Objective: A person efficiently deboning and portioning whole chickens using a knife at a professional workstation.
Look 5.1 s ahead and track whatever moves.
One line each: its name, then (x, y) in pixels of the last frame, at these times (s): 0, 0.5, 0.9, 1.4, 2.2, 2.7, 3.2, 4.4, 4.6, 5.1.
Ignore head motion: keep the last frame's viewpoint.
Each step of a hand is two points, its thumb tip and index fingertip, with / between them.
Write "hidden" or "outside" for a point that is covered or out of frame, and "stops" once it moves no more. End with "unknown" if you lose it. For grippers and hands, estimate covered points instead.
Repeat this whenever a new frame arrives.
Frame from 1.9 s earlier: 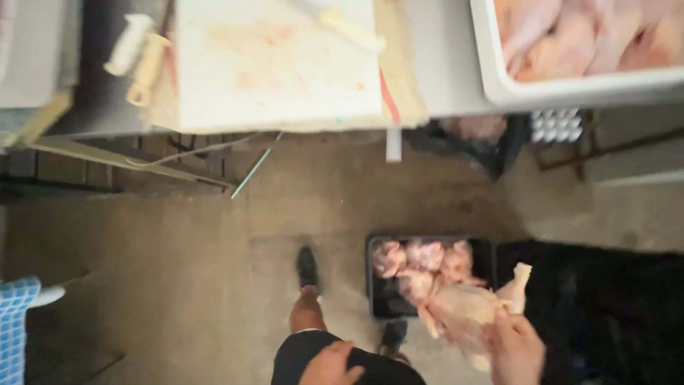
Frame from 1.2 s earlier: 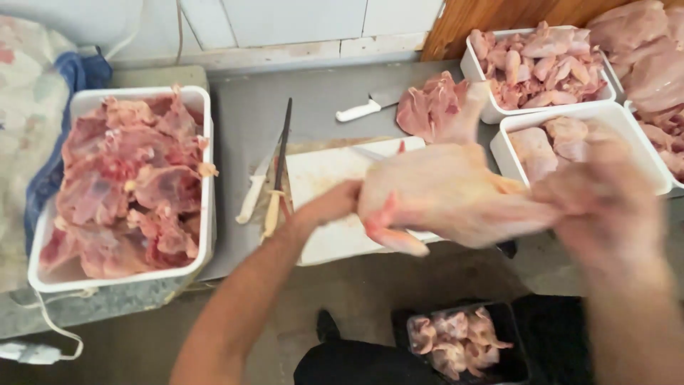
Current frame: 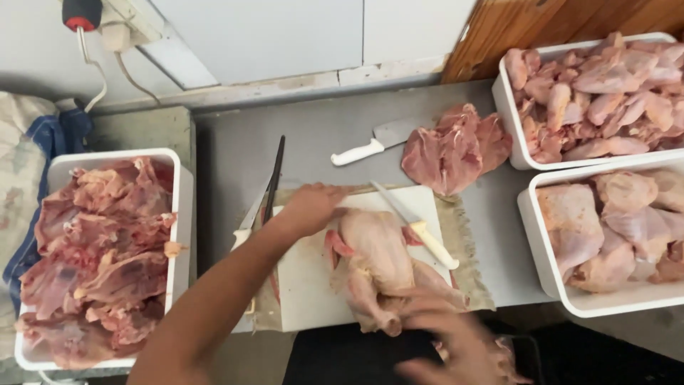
whole raw chicken: (376, 257) (356, 266) (346, 255) (315, 300) (315, 300) (315, 300) (315, 300) (339, 263) (330, 264) (301, 281)
knife with pale yellow handle: (417, 226) (419, 222) (491, 251) (434, 309) (365, 222) (389, 337) (396, 310) (414, 276) (368, 266) (375, 274)
honing steel with cream handle: (269, 209) (269, 209) (269, 209) (274, 221) (341, 239) (344, 233) (322, 201) (270, 229) stops
left hand: (348, 211)/(355, 188) (379, 310)/(374, 282) (371, 271)/(362, 241) (259, 280)/(249, 266) (273, 344)/(275, 343) (252, 355)/(258, 354) (252, 305)/(267, 297) (373, 301)/(376, 286) (345, 302)/(345, 299) (337, 315)/(339, 312)
right hand: (402, 364)/(406, 323) (421, 248)/(420, 216) (478, 276)/(480, 262) (424, 341)/(432, 306) (342, 262)/(374, 257) (373, 368)/(390, 366) (378, 358)/(388, 349) (406, 299)/(408, 261) (366, 295)/(358, 264) (379, 313)/(360, 279)

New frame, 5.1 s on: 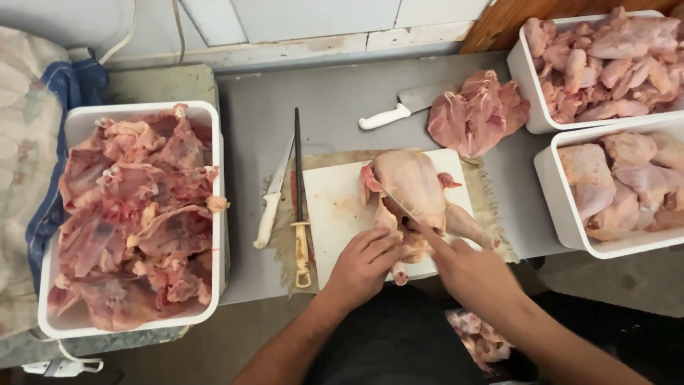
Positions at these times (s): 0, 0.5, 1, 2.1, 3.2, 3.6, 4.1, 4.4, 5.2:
whole raw chicken: (409, 199) (422, 193) (424, 192) (397, 197) (402, 181) (408, 182) (433, 204) (474, 186) (422, 190)
knife with pale yellow handle: (420, 227) (473, 245) (475, 209) (474, 280) (423, 229) (488, 249) (552, 281) (475, 317) (432, 276)
left hand: (402, 256)/(404, 252) (414, 220)/(430, 188) (414, 197)/(422, 165) (393, 199)/(402, 165) (364, 194)/(398, 175) (370, 213)/(363, 186) (429, 253)/(431, 256) (453, 202)/(464, 196) (418, 178)/(410, 186)
right hand: (438, 256)/(420, 223) (471, 265)/(480, 226) (471, 218)/(474, 192) (480, 295)/(474, 261) (434, 239)/(432, 235) (490, 264)/(497, 260) (541, 300)/(551, 280) (469, 333)/(474, 319) (425, 282)/(433, 282)

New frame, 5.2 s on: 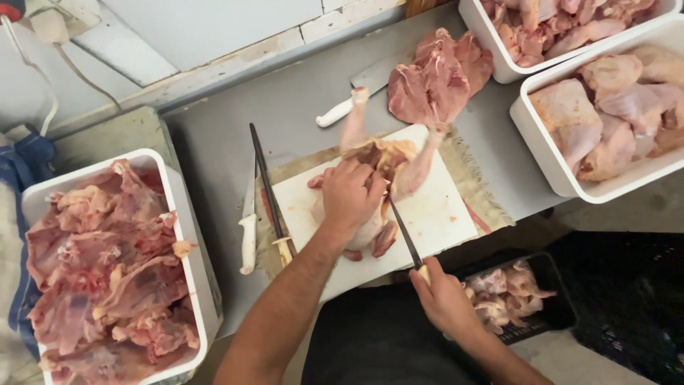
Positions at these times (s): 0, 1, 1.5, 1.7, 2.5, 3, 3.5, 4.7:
whole raw chicken: (363, 198) (365, 193) (374, 198) (379, 198) (360, 215) (364, 222) (356, 200) (401, 183)
knife with pale yellow handle: (420, 266) (395, 210) (500, 202) (451, 161) (417, 144) (417, 144) (417, 144) (497, 181)
left hand: (374, 175)/(370, 184) (376, 185)/(370, 192) (405, 224)/(389, 224) (411, 217)/(393, 219) (334, 231)/(302, 218) (305, 227)/(328, 222) (345, 246)/(340, 213) (387, 164)/(381, 137)
right hand: (413, 275)/(423, 271) (386, 224)/(396, 210) (502, 220)/(505, 196) (456, 175)/(449, 151) (393, 193)/(388, 178) (393, 216)/(389, 206) (380, 215)/(368, 179) (539, 201)/(517, 179)

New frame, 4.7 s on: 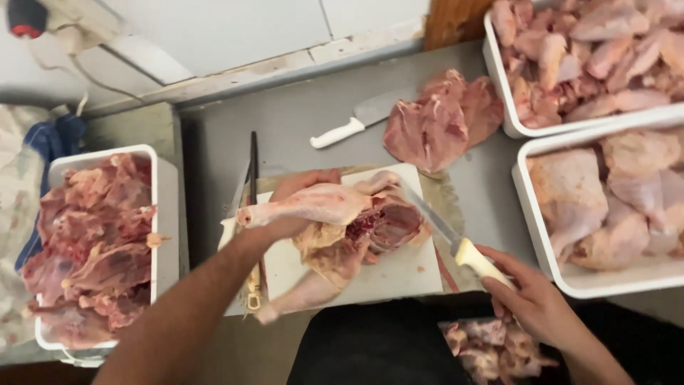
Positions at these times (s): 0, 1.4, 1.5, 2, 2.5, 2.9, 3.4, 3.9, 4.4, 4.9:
whole raw chicken: (363, 222) (386, 212) stops
knife with pale yellow handle: (458, 246) (354, 271) (341, 260) (323, 265) (320, 262) (308, 251) (334, 249) (355, 254) (361, 264) (352, 247)
chicken leg quarter: hidden (298, 265) (285, 268) (271, 274) (269, 272) (269, 274) (272, 274) (270, 277) (273, 276) (276, 274)
left hand: (335, 207)/(339, 178) (307, 276)/(269, 254) (305, 270)/(264, 247) (282, 271)/(268, 255) (280, 269)/(267, 256) (277, 270)/(269, 256) (278, 268)/(270, 255) (277, 272)/(268, 257) (280, 268)/(270, 256) (282, 267)/(271, 254)
right hand: (491, 280)/(478, 249) (350, 288)/(359, 274) (334, 278)/(352, 267) (312, 281)/(337, 270) (311, 277)/(335, 265) (294, 264)/(316, 241) (323, 263)/(349, 248) (353, 266)/(371, 249) (357, 279)/(375, 258) (358, 268)/(361, 243)

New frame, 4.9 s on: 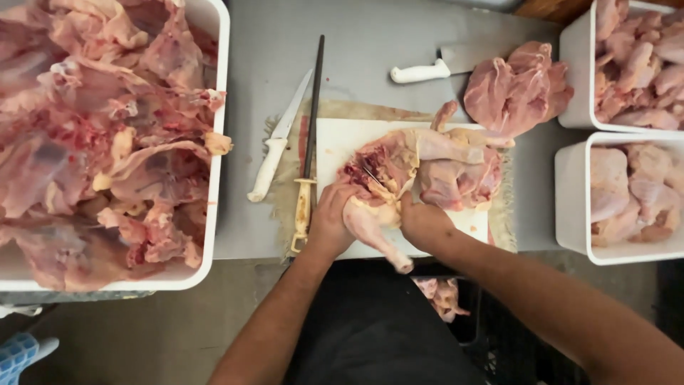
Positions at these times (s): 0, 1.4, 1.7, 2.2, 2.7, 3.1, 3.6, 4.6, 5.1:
knife with pale yellow handle: (395, 199) (409, 195) (456, 227) (469, 255) (437, 223) (399, 210) (464, 247) (456, 305) (541, 309)
chicken leg quarter: (366, 216) (360, 197) (370, 172) (371, 178) (364, 177) (366, 175) (373, 182) (347, 165) (330, 168)
scrap of yellowish chicken fat: hidden hidden hidden hidden hidden (366, 205) (366, 219) (105, 134) (105, 134)
left hand: (368, 209)/(360, 192) (364, 220)/(331, 184) (389, 218)/(384, 175) (387, 226)/(388, 225) (370, 216)/(371, 207) (370, 218)/(372, 216) (367, 240)/(371, 231) (321, 213)/(313, 177) (339, 185)/(335, 177)
right hand: (404, 221)/(410, 197) (407, 208)/(419, 197) (451, 242)/(458, 232) (467, 270)/(470, 256) (443, 238)/(440, 222) (411, 214)/(410, 211) (462, 262)/(470, 249) (445, 317)/(455, 301) (539, 316)/(539, 305)

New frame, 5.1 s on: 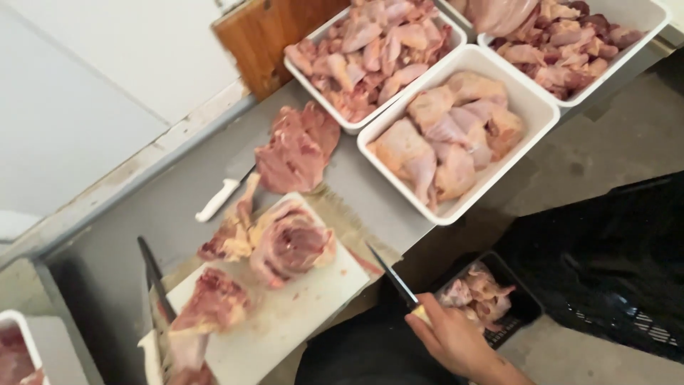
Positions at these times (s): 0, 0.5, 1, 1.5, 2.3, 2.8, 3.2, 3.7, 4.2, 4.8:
knife with pale yellow handle: (416, 306) (540, 267) (565, 297) (508, 250) (430, 275) (410, 277) (329, 312) (250, 333) (282, 329) (291, 348)
chicken leg quarter: (208, 310) (409, 124) (494, 128) (494, 128) (494, 128) hidden hidden hidden hidden hidden
chicken leg quarter: (233, 232) (233, 232) (233, 232) (233, 232) (234, 239) (219, 302) (240, 303) (230, 312) (225, 317) (212, 321)
left hand: (207, 327)/(207, 319) (392, 151)/(376, 164) (493, 66)/(497, 59) (390, 166)/(389, 152) (243, 213)/(234, 207) (249, 298)/(255, 291) (241, 329)/(221, 313) (235, 339)/(225, 335) (225, 352)/(224, 343) outside
right hand: (413, 316)/(418, 300) (532, 273)/(529, 271) (551, 294)/(550, 296) (496, 259)/(498, 251) (415, 288)/(426, 278) (397, 292)/(406, 279) (333, 330)/(330, 307) (276, 340)/(251, 330) (309, 338)/(282, 327) (293, 362)/(270, 328)

